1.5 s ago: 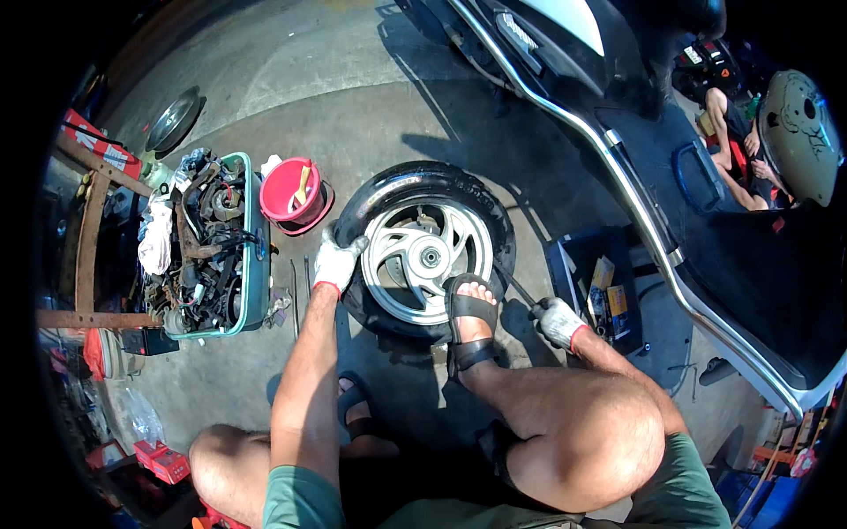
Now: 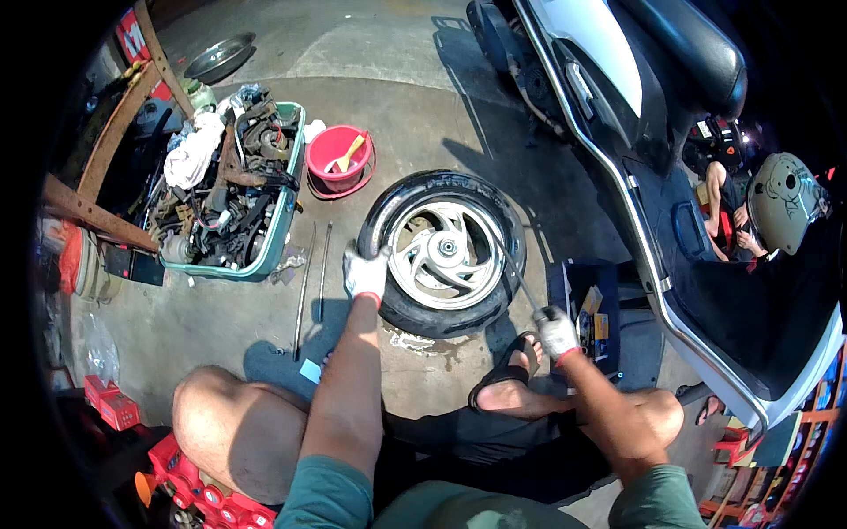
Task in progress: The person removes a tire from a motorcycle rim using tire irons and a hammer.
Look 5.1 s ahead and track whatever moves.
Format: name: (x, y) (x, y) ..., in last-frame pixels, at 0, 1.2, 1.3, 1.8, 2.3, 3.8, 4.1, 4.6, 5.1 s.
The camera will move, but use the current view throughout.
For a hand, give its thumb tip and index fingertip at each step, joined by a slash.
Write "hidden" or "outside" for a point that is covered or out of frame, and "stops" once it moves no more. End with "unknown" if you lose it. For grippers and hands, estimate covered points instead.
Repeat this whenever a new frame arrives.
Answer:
long steel tire iron: (513, 268) (559, 275) (545, 274) (476, 317) (550, 308) (529, 295) (482, 213) (392, 246) (405, 320)
left hand: (387, 249)/(350, 242) (389, 248)/(359, 242) (382, 250)/(352, 243) (391, 250)/(364, 242) (381, 254)/(354, 250) (396, 255)/(360, 252) (393, 258)/(355, 253) (381, 255)/(359, 255) (382, 262)/(354, 264)
right hand: (533, 314)/(535, 318) (595, 290)/(598, 303) (576, 302)/(578, 316) (453, 340)/(447, 349) (586, 335)/(586, 335) (548, 315)/(555, 298) (468, 200)/(482, 186) (379, 244)/(388, 233) (405, 330)/(410, 318)

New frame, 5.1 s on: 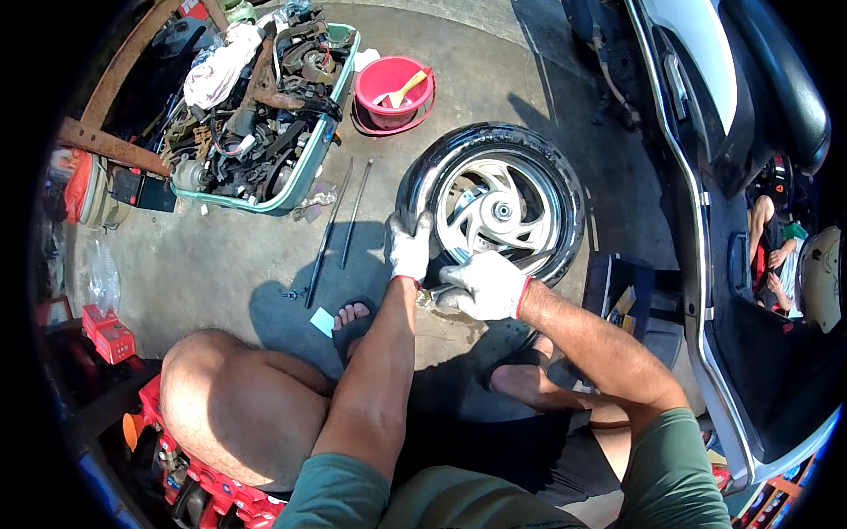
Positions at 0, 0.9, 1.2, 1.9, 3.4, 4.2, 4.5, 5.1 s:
long steel tire iron: (447, 290) (463, 246) (453, 292) (512, 293) (531, 318) (564, 272) (588, 268) (570, 276)
left hand: (427, 215)/(394, 210) (431, 218)/(403, 215) (431, 227)/(401, 222) (446, 240)/(421, 239) (445, 244)/(404, 238) (450, 227)/(408, 228) (420, 217)/(415, 221) (431, 192)/(418, 182)
right hand: (445, 301)/(453, 287) (464, 256)/(461, 239) (462, 314)/(457, 294) (483, 322)/(492, 308) (565, 354)/(566, 347) (590, 288)/(588, 301) (597, 296)/(590, 304) (554, 311)/(561, 308)

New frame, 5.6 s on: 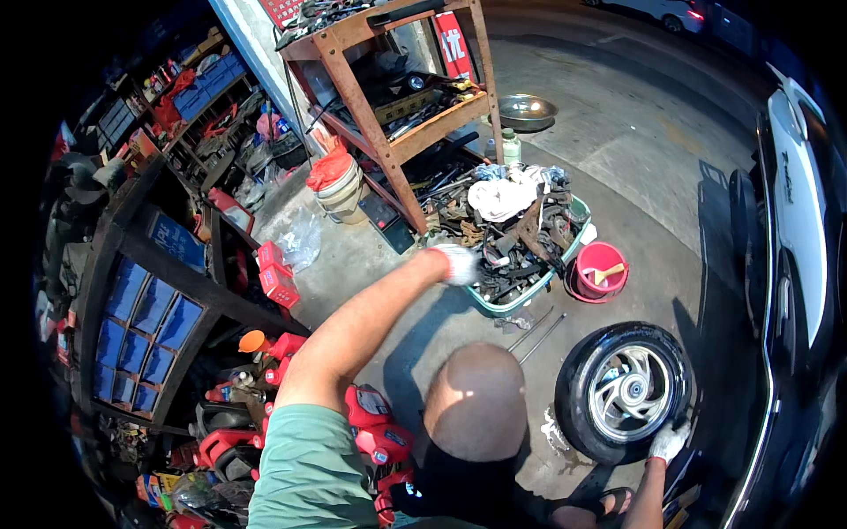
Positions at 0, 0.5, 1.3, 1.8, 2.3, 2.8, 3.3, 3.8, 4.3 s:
black motorcycle tire: (623, 393) (623, 393) (623, 393) (623, 393) (623, 393) (623, 393) (627, 393) (632, 387) (676, 380)
silver spoked wheel rim: (631, 390) (631, 390) (631, 390) (631, 390) (631, 390) (631, 390) (632, 392) (642, 391) (658, 394)
wooden-handled hammer: hidden hidden hidden (352, 241) (429, 324) (698, 372) (687, 441) (676, 454) (711, 462)
left hand: (476, 279)/(465, 271) (383, 188)/(372, 172) (379, 181)/(379, 185) (352, 266)/(351, 273) (395, 355)/(390, 347) (642, 380)/(648, 346) (583, 367)/(578, 363) (604, 365)/(594, 342) (644, 374)/(671, 338)
right hand: (672, 421)/(687, 419) (645, 408)/(656, 392) (626, 449)/(628, 442) (604, 408)/(606, 400) (501, 375)/(504, 366) (675, 354)/(677, 350) (676, 446)/(689, 442) (665, 472)/(681, 464) (720, 382)/(726, 368)

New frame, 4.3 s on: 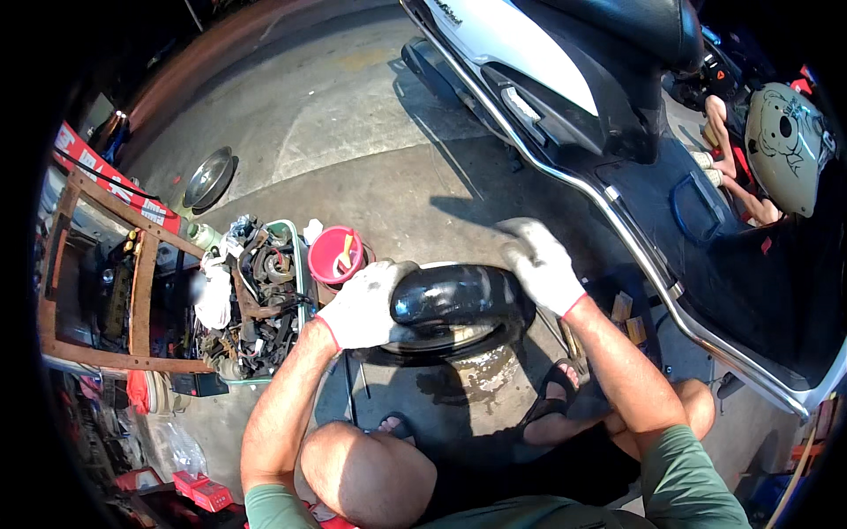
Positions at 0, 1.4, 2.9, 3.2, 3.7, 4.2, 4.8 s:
black motorcycle tire: (457, 302) (428, 328) (412, 331) (414, 330) (427, 330) (460, 330) (455, 349)
silver spoked wheel rim: (443, 339) (471, 338) (451, 337) (454, 337) (464, 328) (444, 323) (437, 362)
long steel tire iron: (555, 336) (545, 334) (527, 333) (512, 333) (513, 325) (573, 319) (515, 249)
left hand: (417, 332)/(415, 273) (416, 326)/(413, 307) (401, 307)/(405, 291) (405, 306)/(406, 290) (423, 315)/(413, 296) (488, 318)/(454, 290) (470, 318)/(457, 323)
right hand: (511, 251)/(507, 231) (544, 329)/(544, 326) (567, 322)/(569, 318) (543, 334)/(545, 328) (540, 325)/(541, 315) (627, 300)/(627, 288) (571, 107)/(577, 133)

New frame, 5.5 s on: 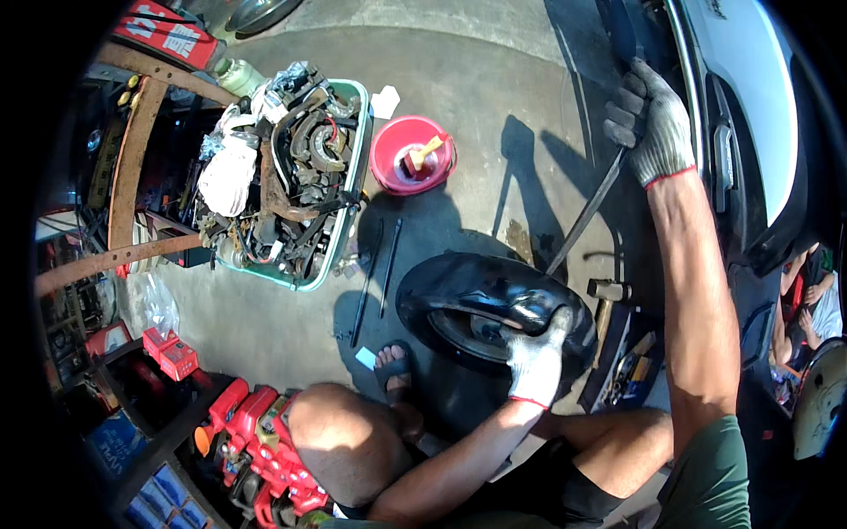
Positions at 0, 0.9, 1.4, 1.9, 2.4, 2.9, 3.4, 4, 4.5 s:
black motorcycle tire: (496, 320) (500, 303) (482, 298) stops
silver spoked wheel rim: (479, 332) (529, 290) (515, 278) stops
long steel tire iron: (592, 205) (547, 253) (493, 260) (486, 256) (479, 259) (511, 272) (478, 316) (474, 323) (482, 315)
wooden-handled hammer: (603, 315) (603, 315) (603, 315) (603, 315) (602, 311) (608, 320) (621, 353) (759, 28) (703, 120)
left hand: (571, 312)/(546, 299) (435, 291)/(441, 294) (536, 229)/(485, 198) (466, 277)/(429, 288) (460, 290)/(432, 306) (480, 326)/(451, 330) (468, 379)/(443, 382) (468, 394)/(456, 395) (470, 387)/(458, 382)
right hand: (646, 64)/(651, 91) (460, 287)/(485, 276) (389, 321)/(404, 265) (580, 352)/(590, 342) (582, 341)/(599, 333) (584, 343)/(583, 345) (611, 384)/(602, 389) (766, 65)/(739, 73) (701, 187)/(689, 200)

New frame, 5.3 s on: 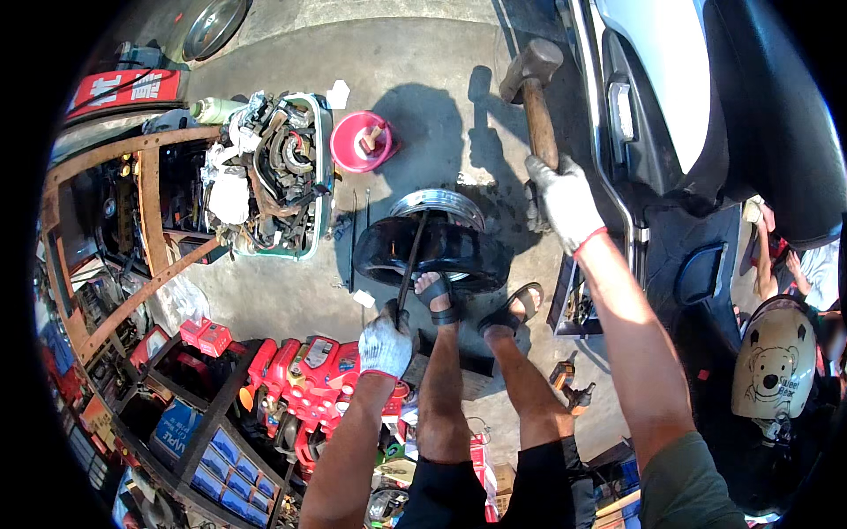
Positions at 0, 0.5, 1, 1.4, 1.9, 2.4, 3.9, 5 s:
black motorcycle tire: (430, 253) (430, 253) (442, 249) (441, 256) (444, 302) (462, 348) hidden hidden
long steel tire iron: (410, 267) (400, 246) (422, 183) (430, 180) (451, 237) (318, 322) (388, 299) (390, 299)
wooden-handled hammer: (537, 116) (567, 199) (551, 235) (543, 244) stops
left hand: (401, 315)/(393, 308) (404, 307)/(394, 301) (418, 234)/(404, 220) (426, 242)/(413, 228) (455, 307)/(445, 295) (366, 364)/(371, 359) (410, 335)/(417, 332) (412, 331)/(418, 329)
right hand: (526, 172)/(528, 177) (551, 223)/(553, 231) (555, 272)/(568, 262) (508, 236)/(516, 223) (462, 293)/(464, 291) (459, 381)/(460, 373) (440, 300)/(443, 272) (498, 229)/(486, 224)

